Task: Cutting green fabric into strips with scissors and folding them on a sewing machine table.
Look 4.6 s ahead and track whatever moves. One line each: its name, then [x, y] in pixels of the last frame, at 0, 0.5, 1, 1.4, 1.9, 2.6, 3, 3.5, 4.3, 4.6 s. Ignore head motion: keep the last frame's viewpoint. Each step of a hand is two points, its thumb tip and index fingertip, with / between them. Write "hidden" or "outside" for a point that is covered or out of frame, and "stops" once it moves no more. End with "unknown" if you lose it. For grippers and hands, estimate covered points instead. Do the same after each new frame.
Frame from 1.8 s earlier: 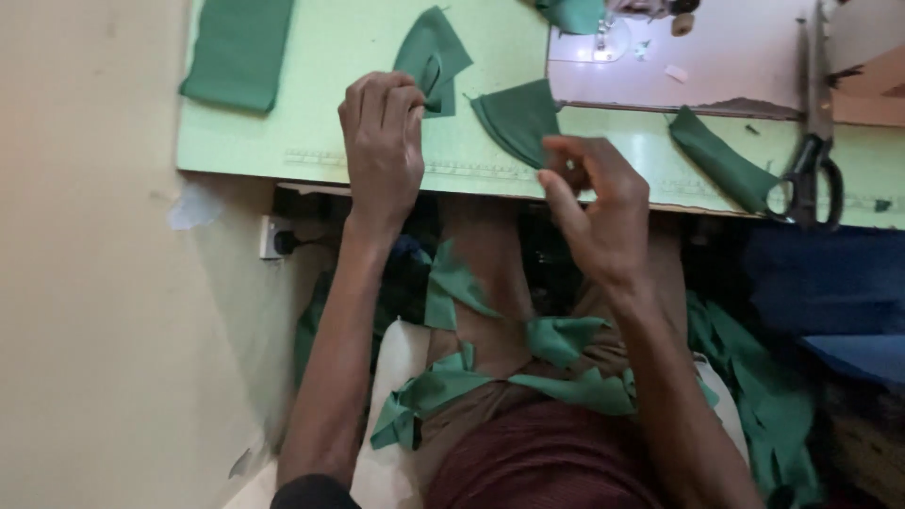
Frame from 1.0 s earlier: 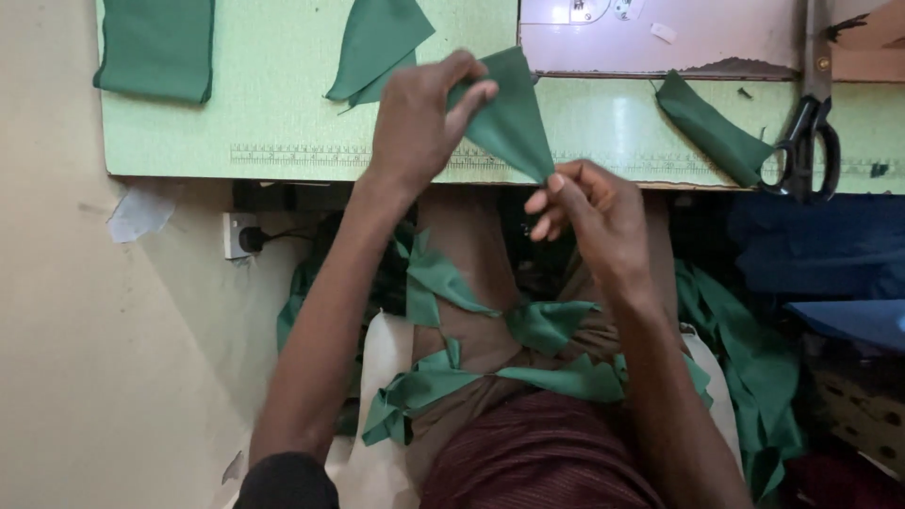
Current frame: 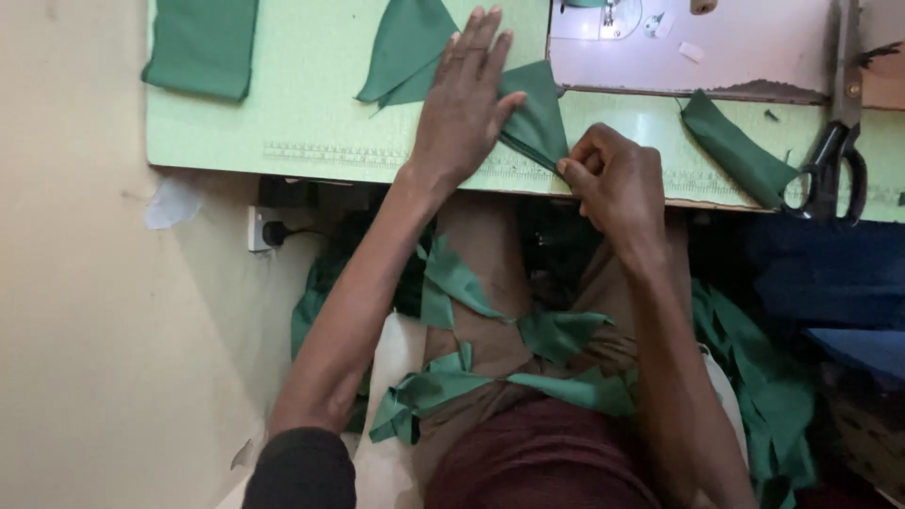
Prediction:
green fabric triangle: [406, 45] [412, 40] [416, 34] [409, 27] [515, 159] [540, 176] [541, 114] [547, 115] [529, 132] [529, 132]
green fabric triangle: [410, 88] [410, 88] [410, 88] [410, 88] [410, 88] [410, 88] [410, 88] [410, 88] [410, 88] [408, 59]
left hand: [523, 98]/[510, 38] [390, 57]/[383, 60] [405, 57]/[398, 54] [406, 54]/[399, 54] [501, 181]/[512, 163] [534, 142]/[529, 140] [535, 72]/[515, 69] [565, 148]/[549, 78] [558, 143]/[549, 74] [425, 94]/[413, 65]
right hand: [562, 164]/[576, 177] [604, 156]/[605, 166] [557, 181]/[557, 188] [549, 184]/[549, 193] [523, 173]/[501, 163] [550, 222]/[558, 224] [570, 158]/[576, 172] [559, 163]/[577, 173] [601, 169]/[607, 179] [624, 169]/[625, 182]

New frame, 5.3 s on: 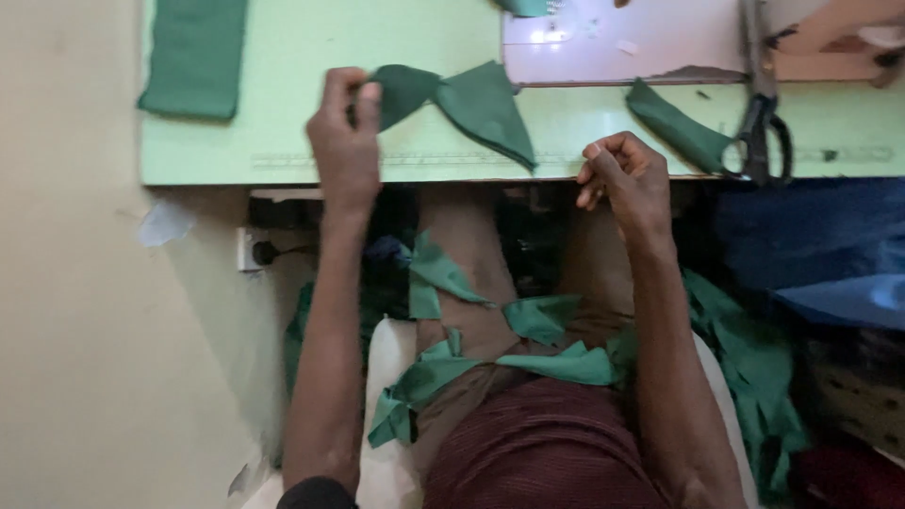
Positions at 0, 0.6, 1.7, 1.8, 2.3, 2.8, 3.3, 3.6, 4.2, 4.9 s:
black-handled scissors: [761, 93] [761, 93] [761, 93] [761, 93] [761, 93] [761, 114] [654, 234] [592, 246] [602, 223] [587, 270]
stack of green fabric triangles: [486, 110] [486, 110] [486, 110] [491, 104] [468, 105] [464, 108] [464, 125] [484, 124] [501, 126] [493, 170]
green fabric triangle: [400, 92] [493, 180] [492, 105] [493, 104] hidden hidden hidden hidden hidden hidden
left hand: [367, 88]/[372, 87] [502, 150]/[508, 144] [476, 73]/[480, 51] [474, 74]/[478, 47] [502, 116]/[485, 56] [513, 171]/[511, 133] [514, 170]/[513, 159] [525, 157]/[523, 152] [535, 169]/[530, 162] [508, 202]/[502, 201]
right hand: [589, 146]/[589, 158] [498, 197]/[499, 176] [527, 145]/[532, 166] [524, 146]/[533, 166] [563, 167]/[573, 168] [732, 179]/[763, 164] [619, 314]/[611, 331] [585, 321]/[620, 307] [595, 291]/[622, 298] [609, 323]/[609, 360]

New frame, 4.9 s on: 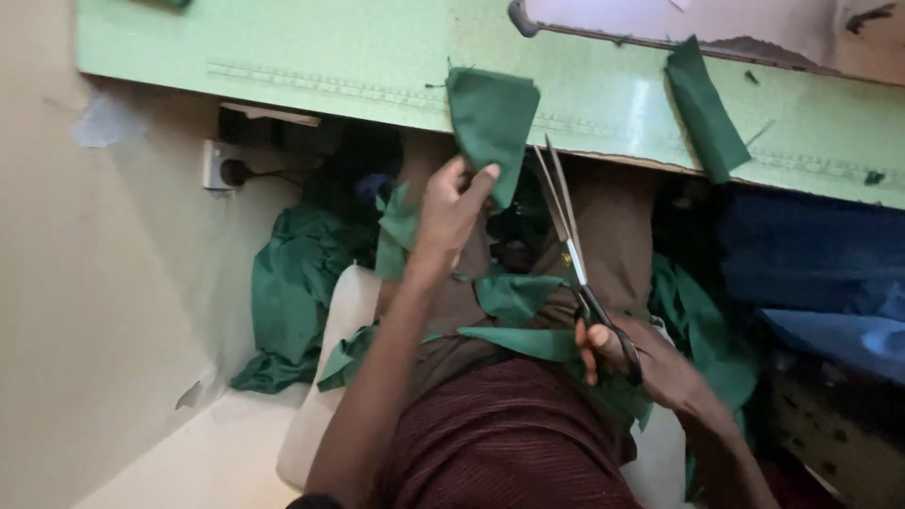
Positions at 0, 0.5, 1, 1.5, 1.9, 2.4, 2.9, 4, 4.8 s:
black-handled scissors: [575, 262] [560, 250] [545, 233] [546, 241] [540, 241] [531, 231] [541, 261] [766, 250] [846, 123]
stack of green fabric triangles: [493, 124] [497, 143] [495, 144] [496, 151] [501, 156] [507, 175] [493, 201] [504, 223] [714, 103]
left hand: [505, 164]/[501, 161] [517, 153]/[509, 168] [511, 145]/[502, 156] [510, 155]/[502, 167] [487, 146]/[491, 154] [496, 162]/[499, 163] [490, 182]/[495, 181] [511, 202]/[515, 206] [728, 86]/[721, 76]
right hand: [586, 321]/[577, 358] [569, 314]/[572, 341] [546, 307]/[560, 308] [543, 310]/[572, 316] [538, 316]/[559, 315] [525, 297]/[551, 310] [544, 325]/[553, 349] [714, 304]/[685, 324] [790, 191]/[787, 226]

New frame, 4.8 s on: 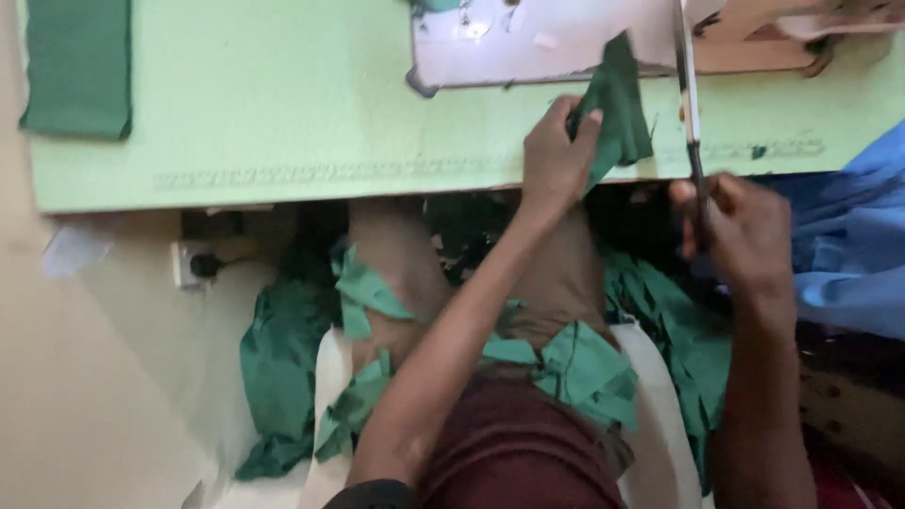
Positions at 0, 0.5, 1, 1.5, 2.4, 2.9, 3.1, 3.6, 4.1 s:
black-handled scissors: [692, 127] [718, 111] [665, 88] [723, 85] [691, 66] [657, 146] stops
stack of green fabric triangles: [601, 124] [602, 138] [600, 127] [640, 53] [649, 65] stops
narrow green fabric strip: [628, 92] [682, 36] [706, 26] [706, 26] [706, 26] hidden hidden hidden hidden
folded green fabric rectangle: [78, 65] [78, 65] [78, 65] [78, 65] [78, 65] [78, 65] [78, 65] [209, 97] [201, 97]
left hand: [599, 113]/[597, 103] [604, 97]/[610, 93] [602, 93]/[601, 94] [658, 32]/outside [607, 117]/[623, 88] [324, 137]/[322, 113] [120, 87]/[101, 64] [183, 90]/[140, 58] [210, 102]/[199, 94]
right hand: [676, 188]/[685, 218] [699, 178]/[720, 188] [657, 154]/[684, 142] [698, 158]/[722, 148] [675, 143]/[708, 113] [475, 178]/[466, 142] [459, 165]/[452, 177] [474, 132]/[482, 141] [471, 137]/[480, 145]

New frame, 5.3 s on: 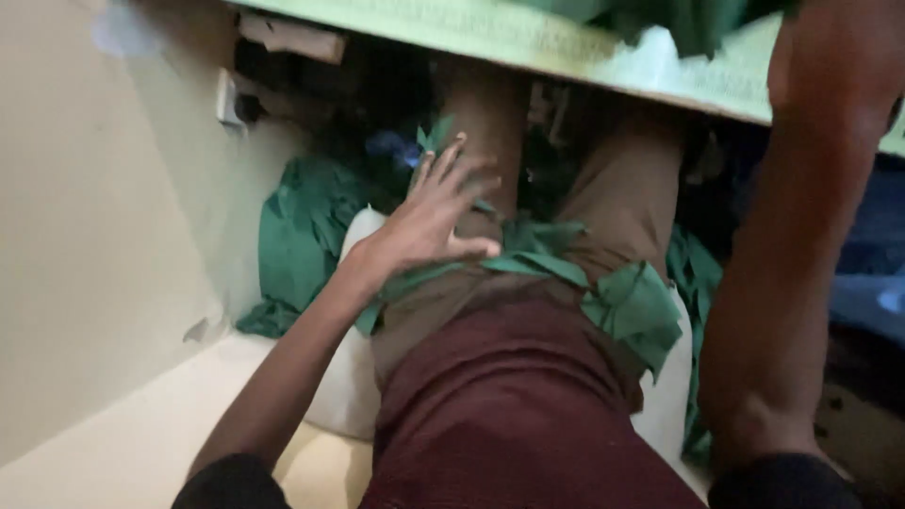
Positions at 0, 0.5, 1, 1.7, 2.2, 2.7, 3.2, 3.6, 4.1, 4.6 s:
bunch of green fabric scraps: [534, 260] [510, 257] [591, 166] [746, 54] [667, 114] [642, 95] [394, 170] [336, 124] hidden hidden
large seamed green fabric panel: [672, 20] outside stops
left hand: [498, 254]/[501, 184] [495, 250]/[499, 229] [574, 234]/[576, 224] [607, 97]/[605, 80] [610, 105]/outside [548, 191]/[569, 196] [350, 153]/[355, 149] [320, 114]/[328, 120] [344, 167]/[352, 156] outside
right hand: outside [528, 276]/[523, 221] [669, 40]/[675, 45] [619, 82]/[625, 62] [495, 119]/[487, 96] [365, 159]/[334, 124] [367, 215]/[334, 181] [469, 219]/[466, 204] [474, 214]/[467, 204] [659, 28]/outside

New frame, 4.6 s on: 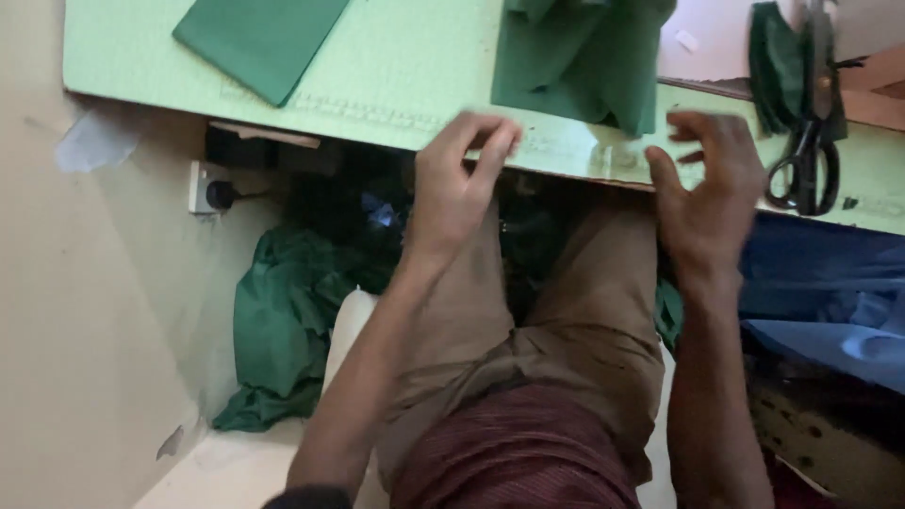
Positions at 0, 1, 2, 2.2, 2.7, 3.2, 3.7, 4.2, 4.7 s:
stack of green fabric triangles: [774, 68] [774, 68] [777, 46] [748, 90] [751, 88] [747, 87] [752, 99] stops
green fabric triangle: hidden hidden hidden hidden hidden hidden [879, 91] [673, 153] [612, 38]
large seamed green fabric panel: [580, 64] [497, 139] [548, 91] [549, 100] stops
right hand: [650, 148]/[666, 121] [542, 244]/[542, 219] [763, 89]/[785, 74] [732, 114]/[743, 110] [740, 117]/[741, 115] [739, 115]/[738, 116] [904, 106]/outside [663, 170]/[669, 151] [617, 80]/[627, 69]

